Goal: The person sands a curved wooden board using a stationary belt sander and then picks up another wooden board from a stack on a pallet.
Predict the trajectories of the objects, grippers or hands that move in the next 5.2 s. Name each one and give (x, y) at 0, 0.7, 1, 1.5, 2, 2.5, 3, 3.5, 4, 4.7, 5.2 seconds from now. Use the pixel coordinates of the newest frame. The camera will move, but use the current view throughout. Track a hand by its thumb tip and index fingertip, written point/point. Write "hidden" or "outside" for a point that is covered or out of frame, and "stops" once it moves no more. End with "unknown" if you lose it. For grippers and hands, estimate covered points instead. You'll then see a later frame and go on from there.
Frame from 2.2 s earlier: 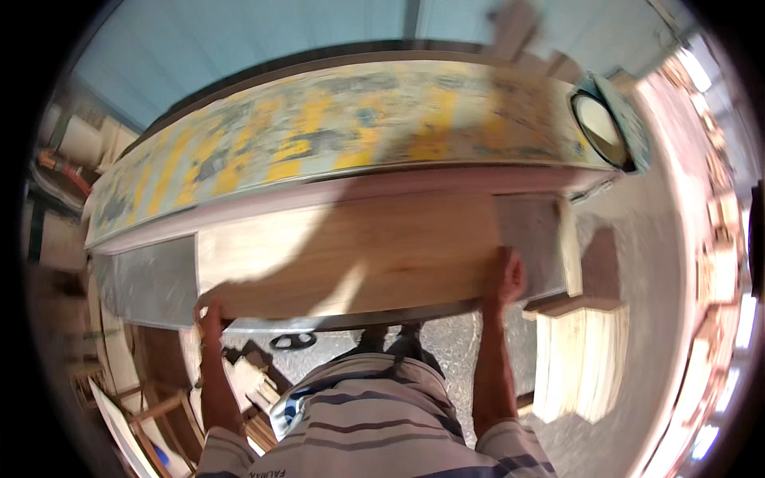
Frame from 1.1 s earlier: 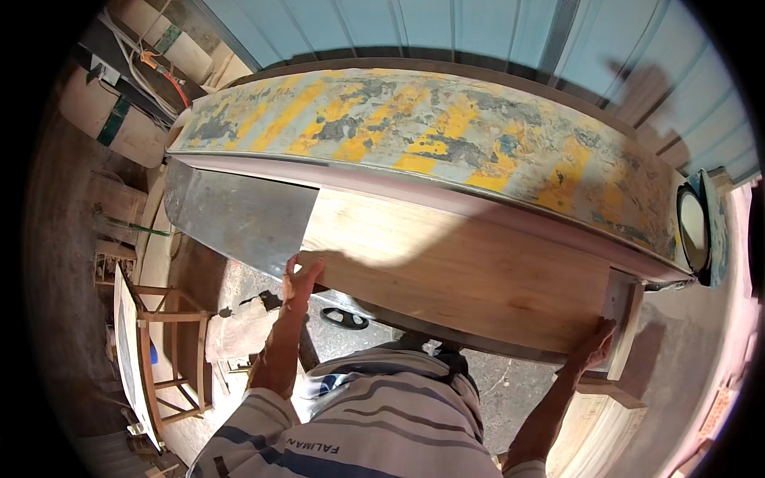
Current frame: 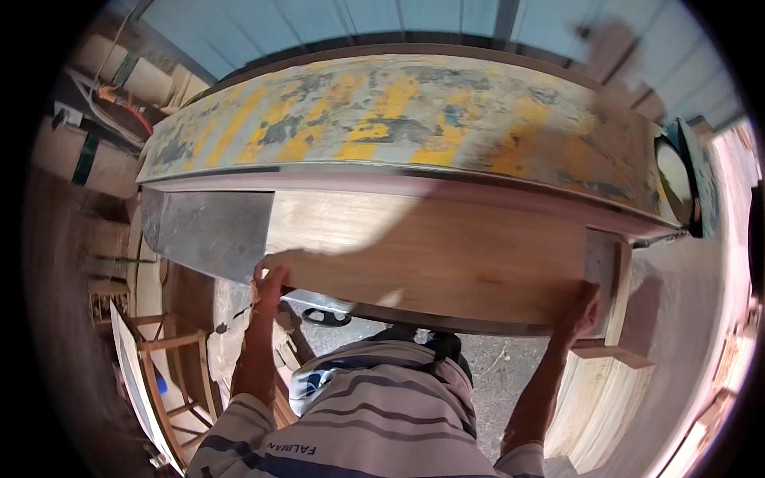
light wooden board with carved pattern: (428, 255) (411, 249) (374, 249) (372, 281) (404, 267) (404, 274) (367, 278) (359, 280) (378, 285) (417, 291) (437, 305)
left hand: (287, 267)/(274, 262) (265, 258)/(255, 253) (236, 260)/(236, 259) (216, 275)/(223, 269) (208, 240)/(219, 230) (218, 245)/(230, 233) (214, 264)/(229, 247) (213, 249)/(213, 245) (297, 299)/(283, 271) (517, 337)/(552, 323) (535, 339)/(565, 327)
right hand: (598, 289)/(586, 284) (572, 283)/(558, 282) (524, 285)/(520, 279) (499, 292)/(512, 283) (559, 302)/(569, 288) (592, 310)/(597, 291) (623, 298)/(616, 277) (626, 298)/(615, 277) (623, 298)/(613, 279) (614, 302)/(599, 282) (613, 299)/(591, 285)

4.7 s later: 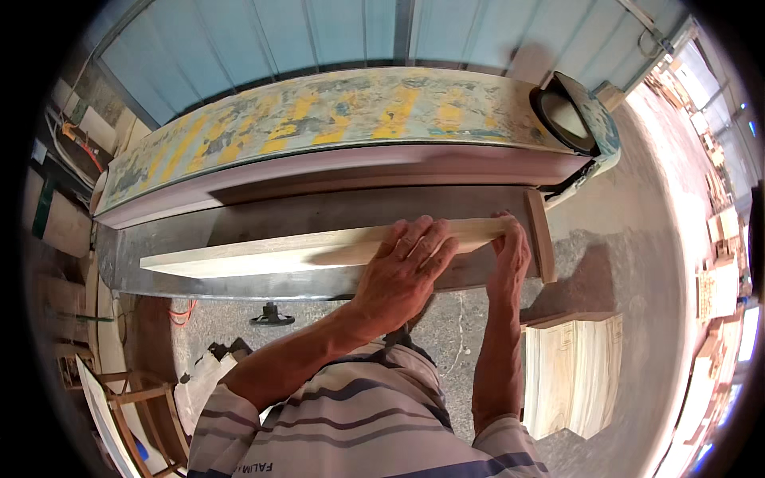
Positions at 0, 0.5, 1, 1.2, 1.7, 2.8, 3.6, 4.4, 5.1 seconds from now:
light wooden board with carved pattern: (325, 250) (340, 252) (358, 278) (355, 302) (324, 256) (494, 338) (483, 355) (499, 326) (494, 315)
left hand: (427, 273)/(451, 243) (445, 270)/(465, 244) (247, 320)/(264, 302) (228, 328)/(247, 320) (204, 300)/(213, 285) (434, 279)/(446, 262) (453, 303)/(453, 298) (483, 301)/(471, 297) (476, 284)/(465, 281)
right hand: (520, 224)/(502, 216) (515, 219)/(494, 218) (525, 255)/(498, 244) (510, 290)/(490, 276) (514, 306)/(489, 292) (523, 463)/(519, 440) (529, 457)/(523, 443) (532, 438)/(527, 426) (532, 426)/(525, 412)

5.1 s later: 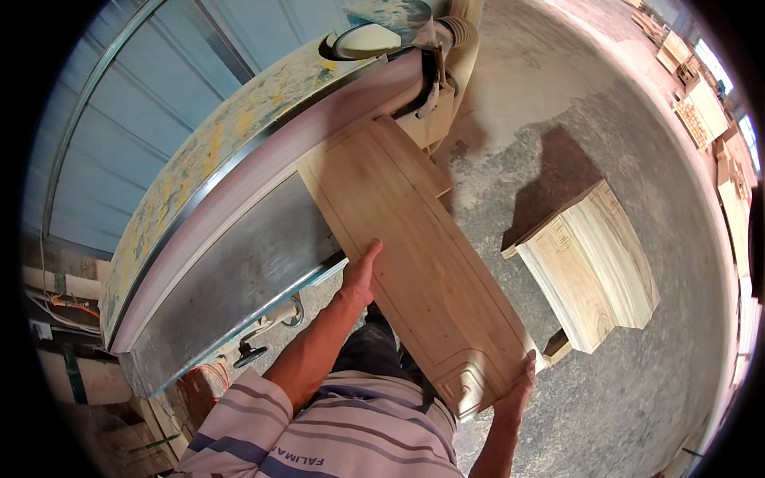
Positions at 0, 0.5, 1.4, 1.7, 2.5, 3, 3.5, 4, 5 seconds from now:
light wooden board with carved pattern: (418, 263) (420, 264) (422, 263) (423, 265) (423, 264) (417, 274) (415, 268) (436, 307) (557, 323)
left hand: (378, 243)/(381, 245) (377, 243)/(381, 245) (380, 243)/(383, 244) (379, 242)/(383, 243) (376, 243)/(380, 243) (367, 241)/(379, 241) (363, 234)/(376, 234) (385, 280)/(396, 283) (507, 338)/(510, 314)
right hand: (536, 361)/(525, 347) (536, 361)/(526, 347) (536, 361)/(524, 346) (531, 362)/(520, 347) (530, 361)/(514, 351) (517, 360)/(510, 349) (512, 356)/(504, 345) (545, 387)/(533, 381) (600, 386)/(598, 359)

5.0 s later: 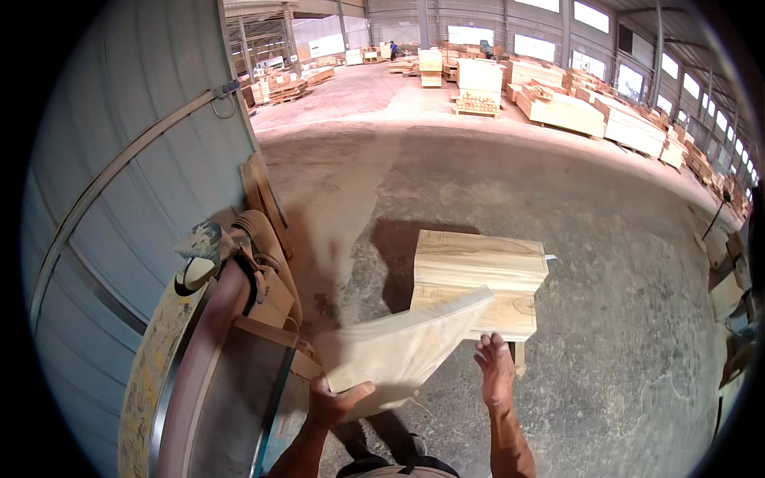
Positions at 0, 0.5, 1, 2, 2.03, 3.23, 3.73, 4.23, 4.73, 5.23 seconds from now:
light wooden board with carved pattern: (394, 353) (397, 388) (429, 403) (314, 351) (317, 357) (328, 393) stops
left hand: (367, 386)/(358, 373) (367, 412)/(361, 394) (390, 420)/(385, 409) (265, 384)/(271, 367) (262, 388)/(270, 371) (299, 400)/(304, 400) (293, 400)/(297, 400) stops
right hand: (502, 348)/(489, 335) (462, 369)/(457, 348) (498, 375)/(483, 374) (521, 378)/(513, 383) (522, 376)/(511, 381) (465, 383)/(453, 382) (457, 382)/(448, 381) (457, 385)/(449, 383) (452, 380)/(435, 382) (454, 382)/(440, 380)

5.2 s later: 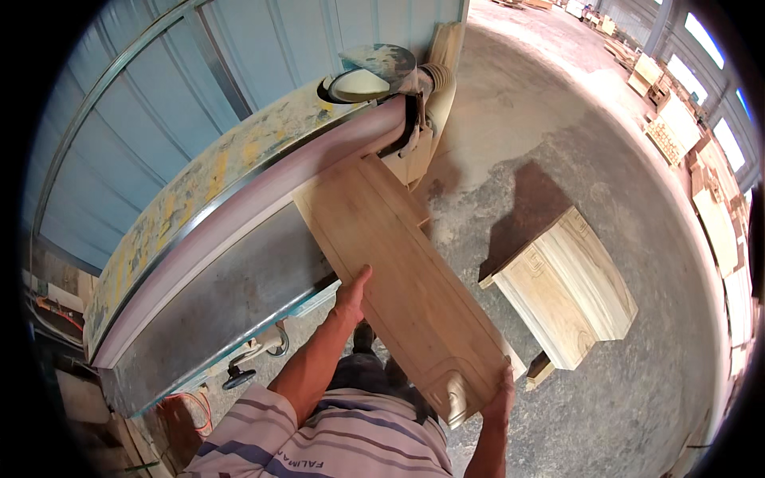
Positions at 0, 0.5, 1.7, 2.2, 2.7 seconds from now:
left hand: (368, 268)/(369, 268) (382, 285)/(379, 286) (367, 271)/(367, 274) stops
right hand: (514, 368)/(501, 354) (522, 382)/(511, 369) unknown

